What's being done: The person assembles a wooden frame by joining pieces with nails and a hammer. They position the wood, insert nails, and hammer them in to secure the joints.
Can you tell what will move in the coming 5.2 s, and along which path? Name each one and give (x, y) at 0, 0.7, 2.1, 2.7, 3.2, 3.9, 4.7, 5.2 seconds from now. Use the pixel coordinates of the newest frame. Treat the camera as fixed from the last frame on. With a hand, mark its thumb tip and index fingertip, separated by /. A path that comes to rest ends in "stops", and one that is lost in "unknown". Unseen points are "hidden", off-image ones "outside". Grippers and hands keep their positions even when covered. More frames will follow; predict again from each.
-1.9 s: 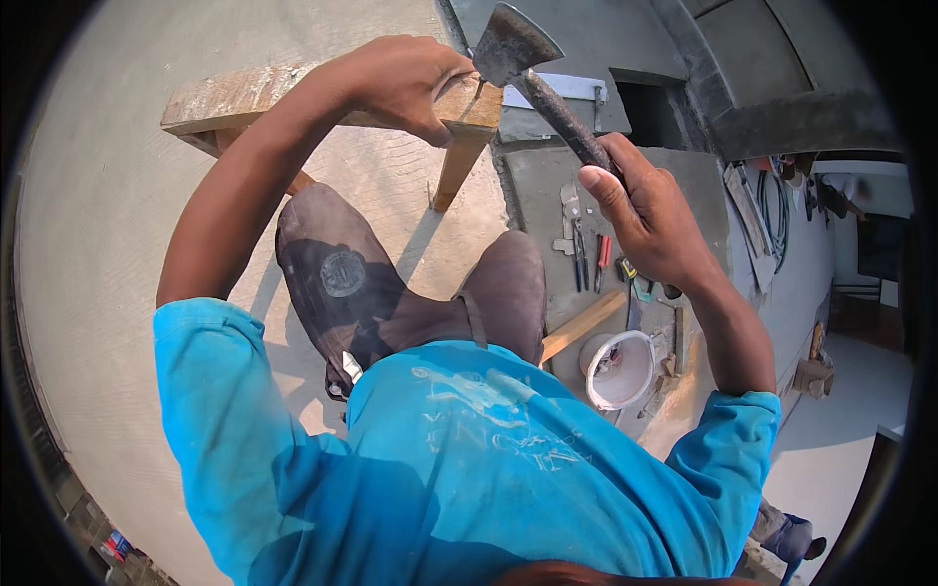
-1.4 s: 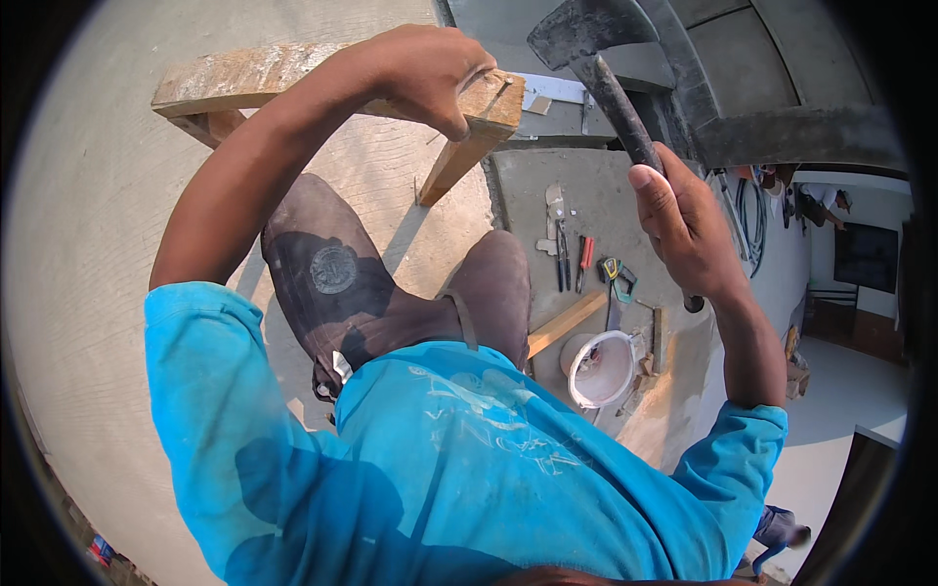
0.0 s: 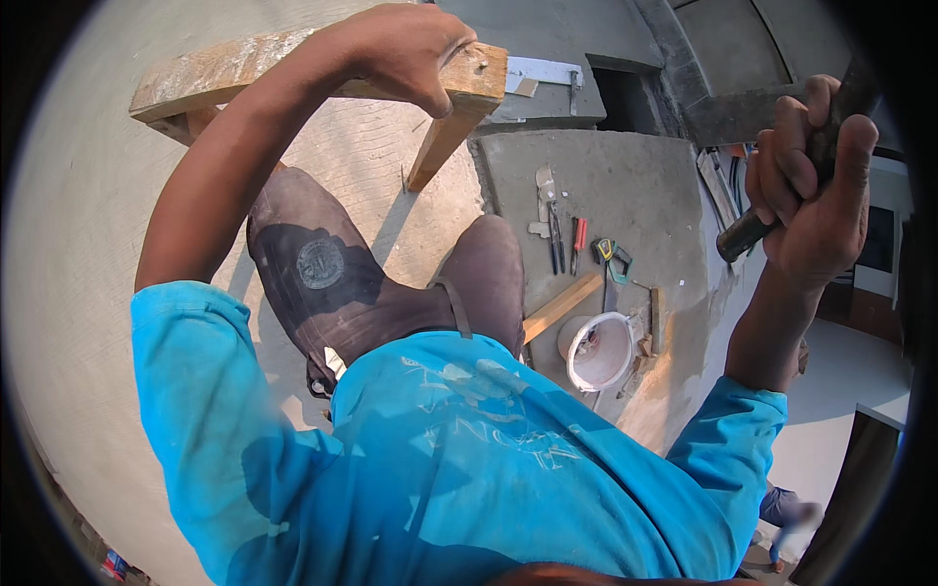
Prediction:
hatchet-style hammer with dark handle: (828, 139) (577, 102) (452, 234) stops
U-shaped wooden frame: (264, 66) (269, 66) (170, 106) (335, 185) (403, 193) (392, 194) (413, 187) (424, 191)
light wooden plank with saw marks: (560, 306) (560, 306) (560, 306) (560, 306) (560, 306) (539, 312) (563, 312) (684, 166)
left hand: (434, 99)/(446, 56) (462, 105)/(485, 78) (107, 48)/(146, 1) (246, 200)/(240, 181) (241, 94)/(195, 67) (178, 80)/(144, 86) (194, 87)/(147, 82) (164, 108)/(168, 72)
right hand: (868, 118)/(807, 144) (616, 152)/(635, 171) (498, 156)/(482, 168) (541, 67)/(555, 56) (480, 82)/(517, 53) (495, 320)/(519, 332) (531, 330)/(545, 329) (637, 198)/(671, 158)

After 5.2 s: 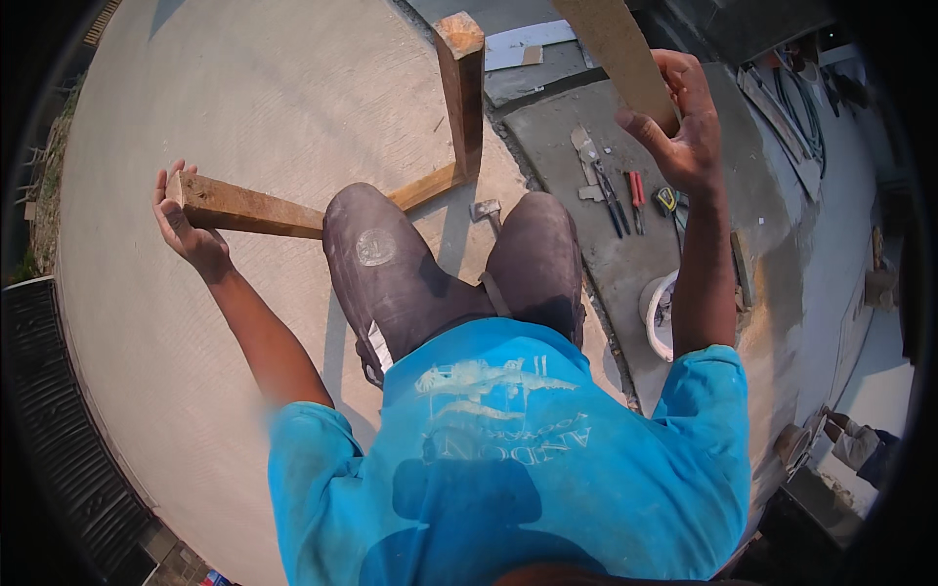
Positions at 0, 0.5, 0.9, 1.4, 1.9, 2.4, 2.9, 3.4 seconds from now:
U-shaped wooden frame: (422, 189) (376, 217) (375, 213) (420, 201) (414, 203) stops
light wooden plank with saw marks: (613, 44) (181, 176) (158, 204) (283, 127) (265, 150) (270, 143) (285, 103) (282, 98)
left hand: (164, 205)/(166, 174) (133, 276)/(153, 188) (172, 237)/(162, 182) (200, 176)/(142, 189) (190, 175)/(167, 179) (191, 176)/(170, 172) (188, 179)/(158, 175) (187, 180)/(160, 174)
right hand: (619, 115)/(640, 55) (407, 53)/(357, 13) outside (419, 56)/outside (439, 48)/outside (441, 48)/outside (441, 47)/outside (445, 41)/outside

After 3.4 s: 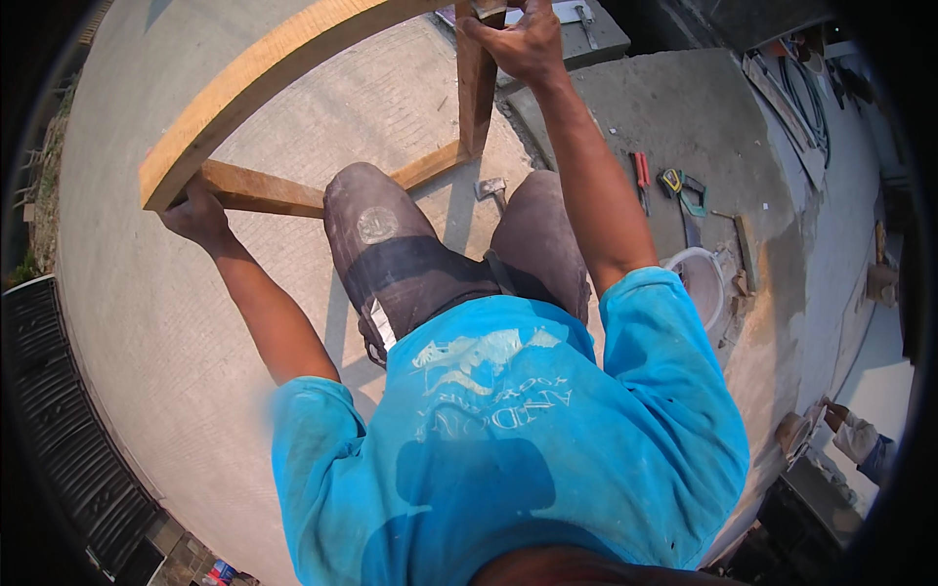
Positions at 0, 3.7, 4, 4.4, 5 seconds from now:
light wooden plank with saw marks: (293, 51) (273, 64) (286, 57) (303, 47) (310, 43)

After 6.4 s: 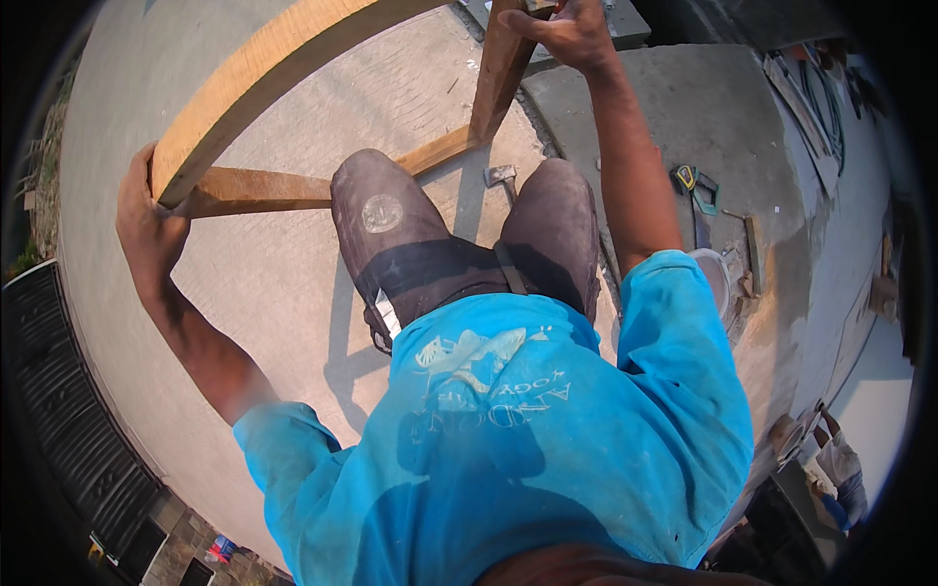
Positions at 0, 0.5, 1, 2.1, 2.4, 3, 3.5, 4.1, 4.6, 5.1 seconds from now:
U-shaped wooden frame: (429, 155) (416, 160) (438, 159) (355, 187) (343, 183) (320, 147) (405, 110) (377, 112) (342, 88) (310, 67)
light wooden plank with saw marks: (300, 44) (287, 47) (337, 31) (331, 52) (347, 52) (315, 102) (356, 57) (339, 68) (303, 88) (314, 152)
left hand: (183, 181)/(165, 143) (186, 185)/(170, 144) (198, 182)/(169, 135) (226, 178)/(182, 147) (246, 194)/(181, 158) (211, 243)/(168, 225) (180, 250)/(149, 232) (179, 248)/(144, 234) (144, 326)/(127, 290) (157, 383)/(127, 334)
right hand: (507, 14)/outside (503, 17)/outside (475, 17)/outside outside outside (541, 12)/outside (522, 31)/outside (557, 44)/outside (652, 7)/outside (718, 72)/outside

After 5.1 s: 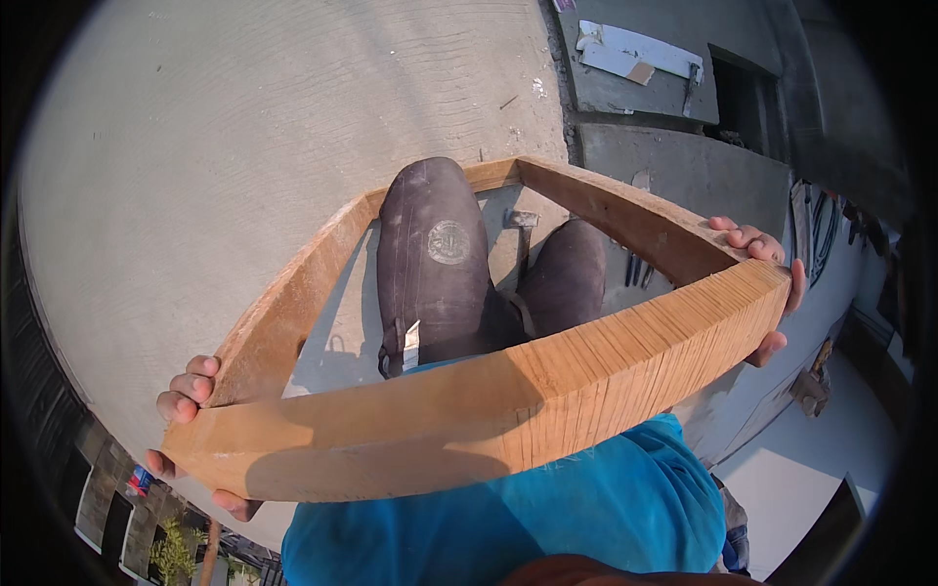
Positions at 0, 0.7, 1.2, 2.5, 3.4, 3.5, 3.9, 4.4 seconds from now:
U-shaped wooden frame: (484, 176) (451, 181) hidden (431, 341) (400, 307) (401, 308) (526, 391) (532, 353)
light wooden plank with saw marks: (520, 410) (501, 425) (478, 378) (475, 231) (530, 246) (501, 232) (482, 337) (423, 282)
left hand: (221, 515)/(166, 476) (232, 541)/(154, 475) (192, 471)/(129, 381) (286, 385)/(171, 351) (295, 424)/(198, 442) (293, 406)/(199, 405) (175, 444)/(132, 356) (169, 428)/(128, 362)
right hand: (780, 361)/(803, 272) (804, 349)/(820, 250) (792, 279)/(785, 183) (814, 257)/(806, 166) (827, 297)/(825, 195) (821, 279)/(814, 184) (800, 254)/(785, 172) (797, 158)/(769, 89)

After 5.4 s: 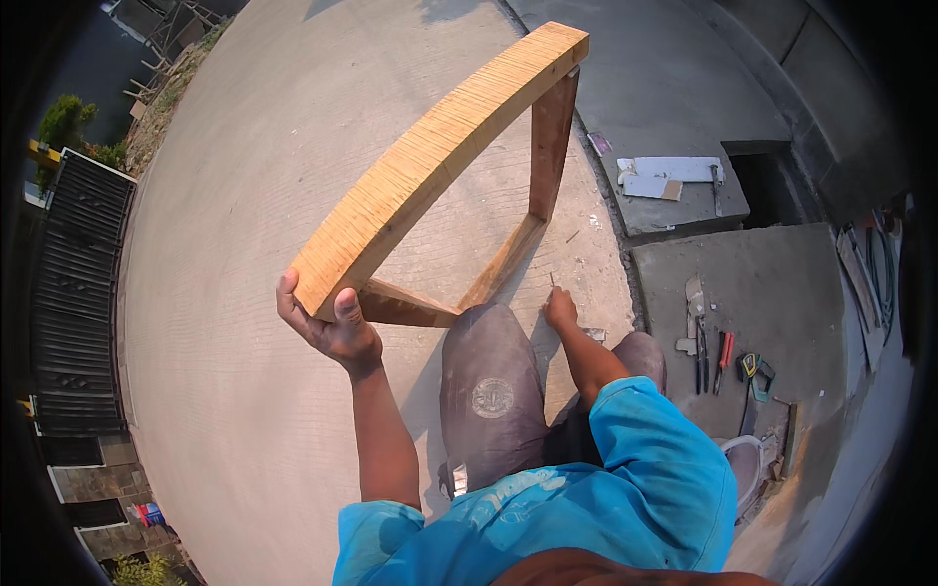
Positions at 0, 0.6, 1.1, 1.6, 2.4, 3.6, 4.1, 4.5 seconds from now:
hatchet-style hammer with dark handle: (595, 335) (595, 335) (595, 335) (595, 335) (595, 335) (588, 336) (594, 330) (580, 258)
U-shaped wooden frame: (501, 265) (512, 261) (490, 299) (429, 352) (408, 358) (429, 330) (414, 324) (403, 336)
light wooden plank with saw marks: (432, 154) (451, 159) (438, 163) (371, 232) (420, 176) (400, 205) (396, 203) (386, 206)
long steel nail: (553, 281) (562, 286) (617, 260) (337, 288) (268, 307) (282, 283) (284, 275) (293, 277)
left hand: (342, 296)/(288, 273) (366, 313)/(287, 296) (368, 307)/(290, 287) (385, 312)/(280, 284) (390, 326)/(294, 287) (276, 293)/(299, 276) (276, 285)/(301, 266) (287, 289)/(309, 270)
right hand: (543, 305)/(553, 294) (566, 293)/(572, 294) (637, 254)/(638, 250) (342, 219)/(309, 195) (267, 296)/(238, 270) (588, 338)/(609, 323) (606, 286)/(623, 270) (635, 272)/(611, 237)

